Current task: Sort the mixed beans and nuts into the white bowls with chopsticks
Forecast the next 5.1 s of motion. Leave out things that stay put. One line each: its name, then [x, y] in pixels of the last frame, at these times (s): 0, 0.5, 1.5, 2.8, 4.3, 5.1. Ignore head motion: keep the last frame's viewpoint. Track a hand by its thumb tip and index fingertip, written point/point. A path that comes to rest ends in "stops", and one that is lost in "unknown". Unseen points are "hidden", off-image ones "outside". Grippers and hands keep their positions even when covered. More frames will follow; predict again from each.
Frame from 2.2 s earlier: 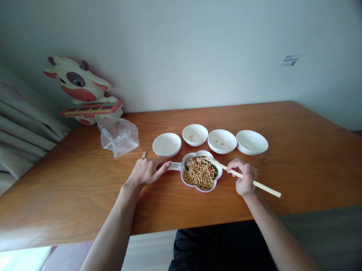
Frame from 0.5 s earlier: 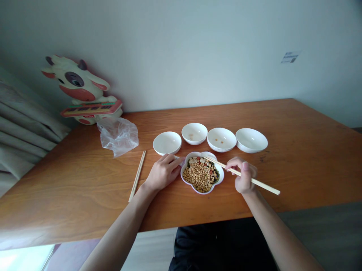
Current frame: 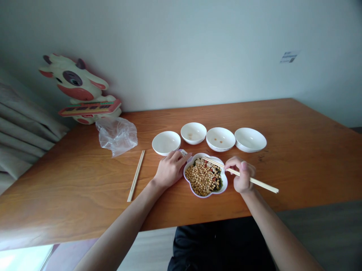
pair of wooden chopsticks: [240, 174] [238, 174] [239, 152] [249, 160] [233, 141] [235, 136]
left hand: [186, 163]/[191, 154] [187, 162]/[193, 151] [186, 158]/[183, 168] stops
right hand: [243, 163]/[225, 172] [242, 164]/[225, 172] [247, 138]/[227, 155] [262, 144]/[239, 163] [244, 127]/[222, 141] [246, 117]/[229, 138]

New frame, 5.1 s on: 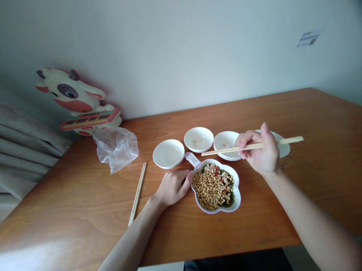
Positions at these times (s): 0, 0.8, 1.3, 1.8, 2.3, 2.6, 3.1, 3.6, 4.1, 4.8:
pair of wooden chopsticks: [252, 147] [247, 172] [242, 172] [242, 174] [241, 174] [243, 171] [253, 165] [247, 173] [247, 172] [244, 173]
right hand: [266, 123]/[243, 149] [252, 153]/[233, 180] [245, 155]/[227, 180] [242, 158]/[227, 181] [241, 156]/[227, 181] [247, 153]/[230, 178] [261, 145]/[239, 171] [251, 158]/[231, 179] [249, 156]/[231, 179] [244, 157]/[228, 180]

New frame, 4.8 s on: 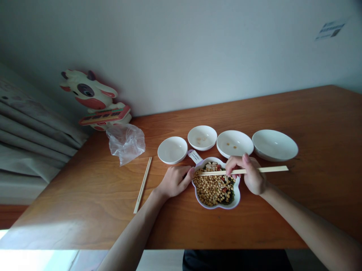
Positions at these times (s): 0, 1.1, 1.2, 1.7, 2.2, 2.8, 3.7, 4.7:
pair of wooden chopsticks: [244, 172] [246, 168] [247, 167] [272, 156] [292, 150] [252, 168] [246, 170] [247, 171]
right hand: [244, 156]/[228, 178] [249, 149]/[233, 173] [251, 148]/[235, 172] [285, 135]/[256, 155] [309, 130]/[273, 145] [257, 150]/[236, 172] [250, 153]/[232, 178] [249, 154]/[232, 179]

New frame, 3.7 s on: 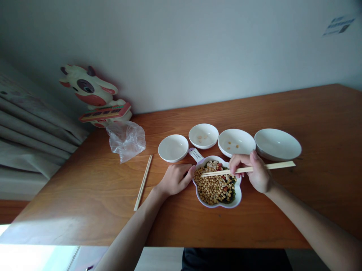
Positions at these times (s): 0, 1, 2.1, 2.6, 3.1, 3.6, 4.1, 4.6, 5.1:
pair of wooden chopsticks: [248, 169] [249, 170] [251, 167] [259, 163] [259, 163] [260, 163] [260, 163] [266, 161] [256, 167]
right hand: [253, 152]/[234, 177] [252, 153]/[234, 178] [256, 149]/[237, 175] [269, 142]/[245, 168] [269, 143]/[246, 168] [269, 142]/[245, 168] [269, 142]/[246, 168] [278, 139]/[251, 165] [270, 147]/[243, 174]

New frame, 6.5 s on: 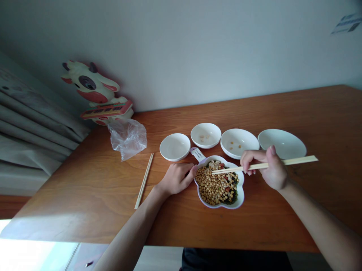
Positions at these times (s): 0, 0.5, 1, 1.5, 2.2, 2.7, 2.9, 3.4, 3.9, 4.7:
pair of wooden chopsticks: [264, 166] [266, 165] [264, 165] [264, 165] [295, 155] [299, 154] [298, 153] [283, 154] [255, 173] [253, 171]
right hand: [270, 146]/[247, 173] [274, 144]/[249, 173] [270, 145]/[248, 173] [269, 146]/[248, 173] [325, 132]/[272, 155] [342, 133]/[277, 148] [334, 131]/[277, 146] [308, 131]/[267, 154] [263, 152]/[240, 180] [255, 151]/[238, 179]

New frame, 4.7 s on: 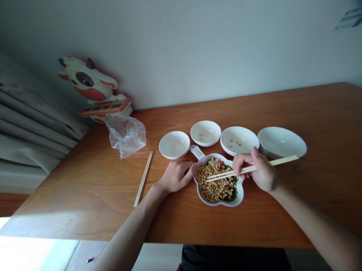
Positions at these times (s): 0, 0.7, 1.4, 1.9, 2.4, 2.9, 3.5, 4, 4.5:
pair of wooden chopsticks: [253, 169] [257, 165] [250, 170] [250, 169] [252, 167] [255, 166] [248, 171] [249, 168] [245, 172]
right hand: [255, 149]/[238, 176] [270, 142]/[244, 171] [253, 151]/[236, 178] [252, 148]/[238, 177] [257, 145]/[241, 174] [263, 144]/[242, 172] [248, 152]/[234, 179] [254, 148]/[237, 175] [247, 155]/[232, 180]

